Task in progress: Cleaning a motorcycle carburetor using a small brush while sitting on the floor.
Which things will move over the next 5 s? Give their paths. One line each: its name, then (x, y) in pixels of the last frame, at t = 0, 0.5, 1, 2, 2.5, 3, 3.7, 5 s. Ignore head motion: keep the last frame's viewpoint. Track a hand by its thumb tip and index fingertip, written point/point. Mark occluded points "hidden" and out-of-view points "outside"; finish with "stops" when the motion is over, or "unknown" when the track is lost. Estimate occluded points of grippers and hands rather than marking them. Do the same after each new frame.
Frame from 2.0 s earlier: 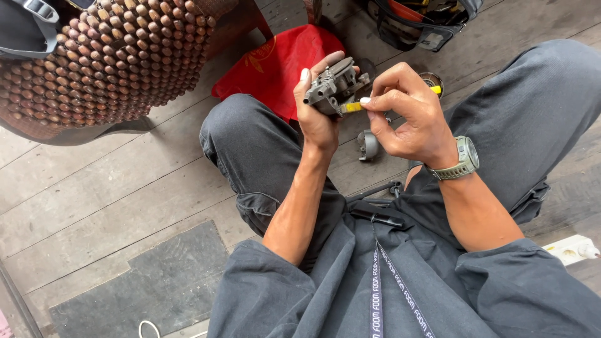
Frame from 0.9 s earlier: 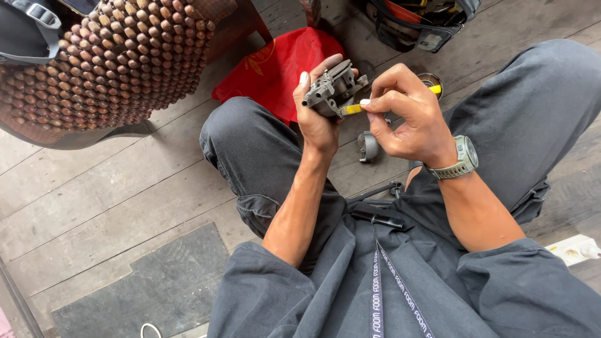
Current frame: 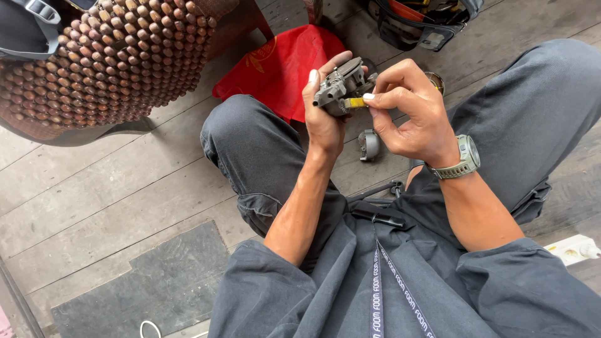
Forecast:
grey metal carburetor: (342, 87) (335, 86) (334, 85) (340, 85) (334, 86) (328, 87) stops
left hand: (313, 71)/(350, 55) (304, 71)/(345, 54) (302, 76)/(337, 50) (312, 77)/(338, 48) (307, 79)/(335, 48) (303, 78)/(333, 47) (298, 78)/(332, 48) (296, 76)/(333, 49)
right hand: (372, 100)/(371, 103) (376, 99)/(372, 101) (365, 111)/(360, 110) (370, 104)/(367, 104) (376, 103)/(372, 103) (372, 106)/(367, 104) (370, 105)/(367, 104) (375, 102)/(372, 100)

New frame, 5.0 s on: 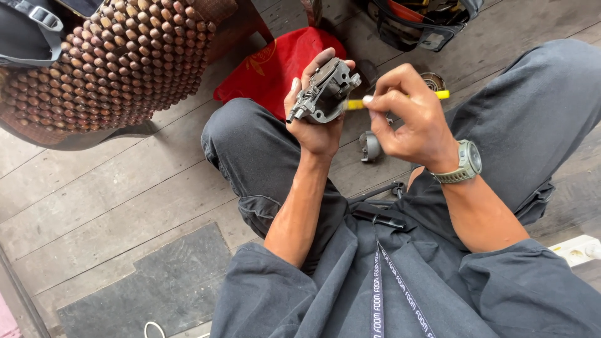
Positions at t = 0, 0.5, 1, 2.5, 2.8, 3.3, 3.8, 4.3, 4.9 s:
small yellow brush: (393, 100) (389, 101) (391, 99) (380, 109) (380, 109) (381, 110) (381, 107) (383, 105) (386, 104)
right hand: (373, 104)/(369, 103) (369, 106)/(366, 105) (371, 105)/(369, 104) (361, 110)/(359, 110) (363, 110)/(361, 108) (364, 111)/(360, 111) (364, 109)/(362, 110) (366, 107)/(366, 109) (369, 103)/(367, 105)

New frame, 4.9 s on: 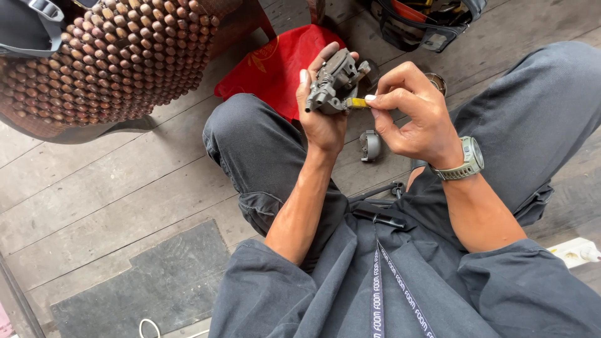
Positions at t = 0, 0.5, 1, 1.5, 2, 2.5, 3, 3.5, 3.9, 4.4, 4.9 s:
grey metal carburetor: (335, 83) (346, 77) (349, 79) stops
small yellow brush: (390, 101) (387, 97) (401, 92) (404, 90) (401, 95) (399, 95) (403, 91) stops
left hand: (301, 71)/(336, 47) (318, 68)/(342, 39) (326, 72)/(339, 41) (331, 76)/(345, 46) (329, 76)/(346, 46) (328, 75)/(348, 48) (323, 72)/(345, 47) (323, 71)/(348, 47) (323, 69)/(349, 47) stops
right hand: (373, 101)/(372, 102) (377, 94)/(371, 94) (389, 88)/(384, 89) (394, 88)/(390, 89) (390, 91)/(385, 92) (387, 93)/(382, 92) (393, 87)/(388, 87) (389, 89)/(383, 88) (389, 89)/(384, 87) (392, 85)/(387, 82) (391, 86)/(383, 82)

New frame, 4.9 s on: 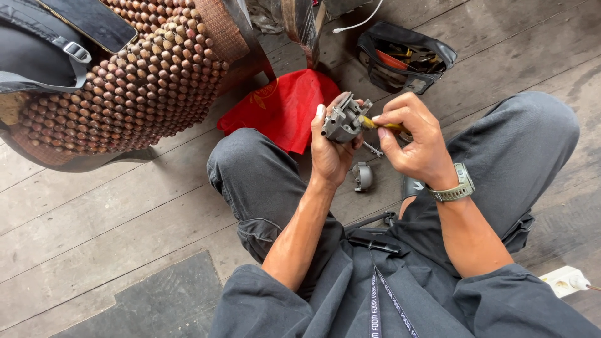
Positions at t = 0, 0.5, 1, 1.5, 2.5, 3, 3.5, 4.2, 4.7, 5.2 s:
small yellow brush: (388, 126) (387, 129) (389, 126) (388, 128) (389, 126) (393, 127) (401, 121) (397, 123) (395, 124) (393, 125)

